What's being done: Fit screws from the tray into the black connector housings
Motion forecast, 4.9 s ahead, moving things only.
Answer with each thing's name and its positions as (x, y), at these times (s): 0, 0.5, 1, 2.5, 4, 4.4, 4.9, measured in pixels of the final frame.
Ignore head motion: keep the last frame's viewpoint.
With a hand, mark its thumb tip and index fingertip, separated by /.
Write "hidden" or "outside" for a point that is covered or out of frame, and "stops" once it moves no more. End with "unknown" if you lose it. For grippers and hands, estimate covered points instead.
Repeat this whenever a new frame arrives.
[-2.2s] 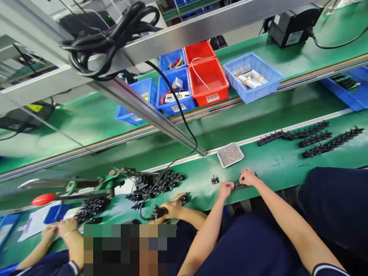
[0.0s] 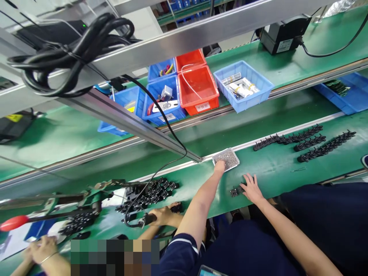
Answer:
row of black connector housings: (239, 190) (239, 190) (239, 190) (239, 190) (239, 190) (246, 185) (243, 188)
left hand: (224, 166)/(226, 166) (228, 174)/(228, 175) (234, 206)/(233, 206) (224, 194)/(221, 193) (223, 167)/(224, 167) (232, 174)/(232, 175) (238, 186)/(236, 184)
right hand: (243, 193)/(240, 185) (232, 178)/(230, 175) (237, 203)/(237, 205) (226, 190)/(226, 187) (237, 171)/(237, 172) (247, 184)/(246, 184) (245, 185)/(245, 185)

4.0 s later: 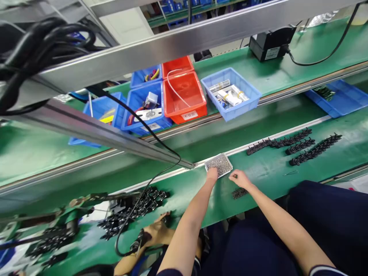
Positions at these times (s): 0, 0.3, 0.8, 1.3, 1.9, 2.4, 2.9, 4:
left hand: (216, 173)/(217, 172) (225, 180)/(226, 181) (232, 192)/(230, 190) (233, 192)/(232, 190) (230, 185)/(231, 185) unknown
right hand: (230, 177)/(230, 178) (241, 191)/(240, 190) (239, 191)/(239, 191) (238, 191)/(238, 191) (239, 191)/(237, 191) (226, 174)/(223, 172) (220, 169)/(218, 167) (239, 200)/(240, 200)

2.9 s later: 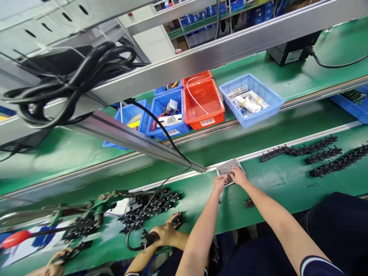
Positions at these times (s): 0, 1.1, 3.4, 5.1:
left hand: (229, 174)/(229, 176) (248, 209)/(246, 209) (235, 206)/(235, 212) unknown
right hand: (232, 175)/(230, 173) (253, 210)/(253, 210) unknown

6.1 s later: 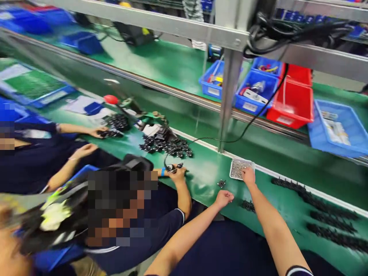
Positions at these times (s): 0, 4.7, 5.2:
right hand: (245, 171)/(244, 172) (156, 171)/(159, 173) unknown

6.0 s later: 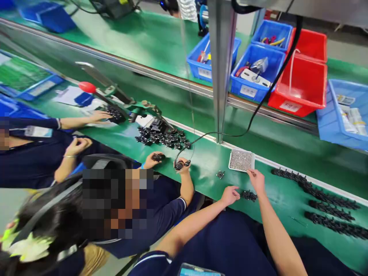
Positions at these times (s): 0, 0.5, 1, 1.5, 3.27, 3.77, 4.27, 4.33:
left hand: (240, 199)/(239, 189) (243, 199)/(242, 188) (244, 199)/(243, 191) (244, 198)/(250, 187) unknown
right hand: (248, 171)/(247, 171) (256, 198)/(255, 194) (252, 196)/(253, 189) (252, 194)/(251, 186) unknown

